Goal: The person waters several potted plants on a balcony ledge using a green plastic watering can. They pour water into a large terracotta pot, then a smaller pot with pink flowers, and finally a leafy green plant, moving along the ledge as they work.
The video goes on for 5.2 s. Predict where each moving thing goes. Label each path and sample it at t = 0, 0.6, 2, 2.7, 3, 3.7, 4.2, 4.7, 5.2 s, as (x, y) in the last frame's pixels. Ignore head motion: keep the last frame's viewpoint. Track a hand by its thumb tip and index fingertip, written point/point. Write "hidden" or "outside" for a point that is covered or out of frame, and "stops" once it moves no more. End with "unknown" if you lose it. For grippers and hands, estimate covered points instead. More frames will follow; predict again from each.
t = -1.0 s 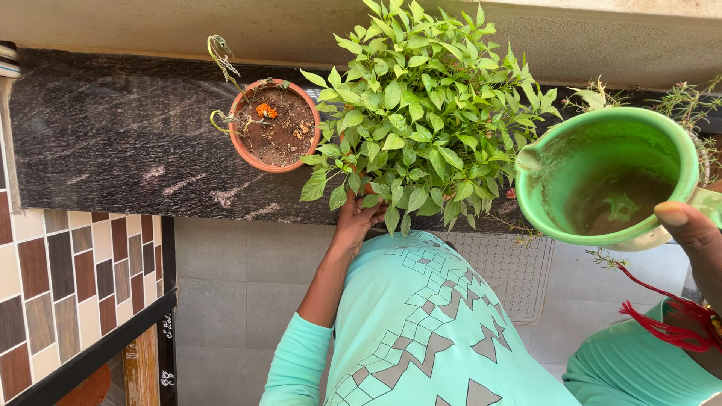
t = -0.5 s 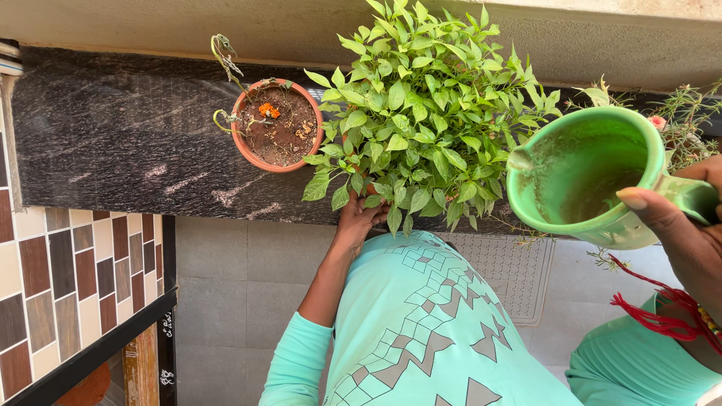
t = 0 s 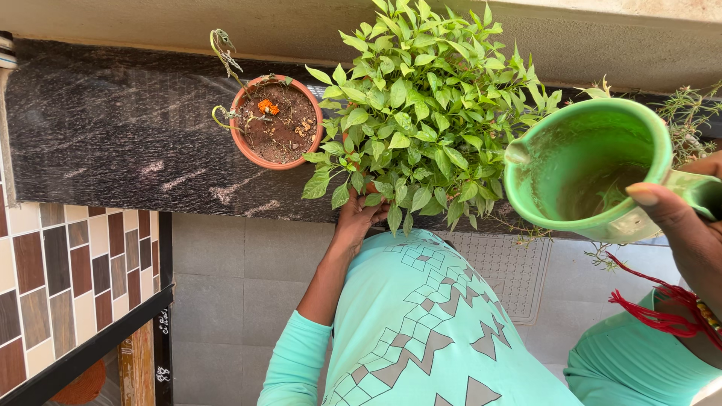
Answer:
green plastic watering jug: (598, 170) (573, 173) (559, 190) (545, 192) (546, 191) (544, 191) stops
right hand: (638, 188)/(644, 186) (602, 199)/(625, 197) (591, 228)/(617, 229) (573, 225)/(606, 216) (571, 225)/(608, 218) (564, 225)/(605, 216) stops

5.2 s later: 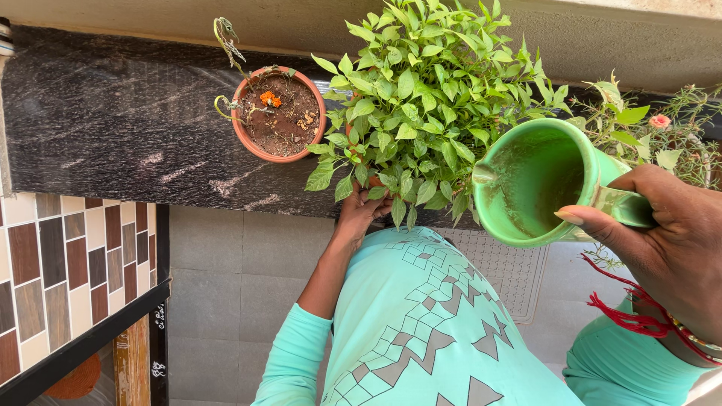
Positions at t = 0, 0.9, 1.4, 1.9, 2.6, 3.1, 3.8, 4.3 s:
green plastic watering jug: (547, 183) (586, 160) (601, 113) (617, 109) (635, 108) (608, 81) (583, 97) (589, 123)
right hand: (569, 216)/(606, 208) (625, 180)/(644, 198) (640, 122)/(652, 146) (654, 114)/(647, 134) (676, 112)/(673, 125) (652, 94)/(646, 93) (617, 114)/(640, 135) (632, 136)/(653, 162)

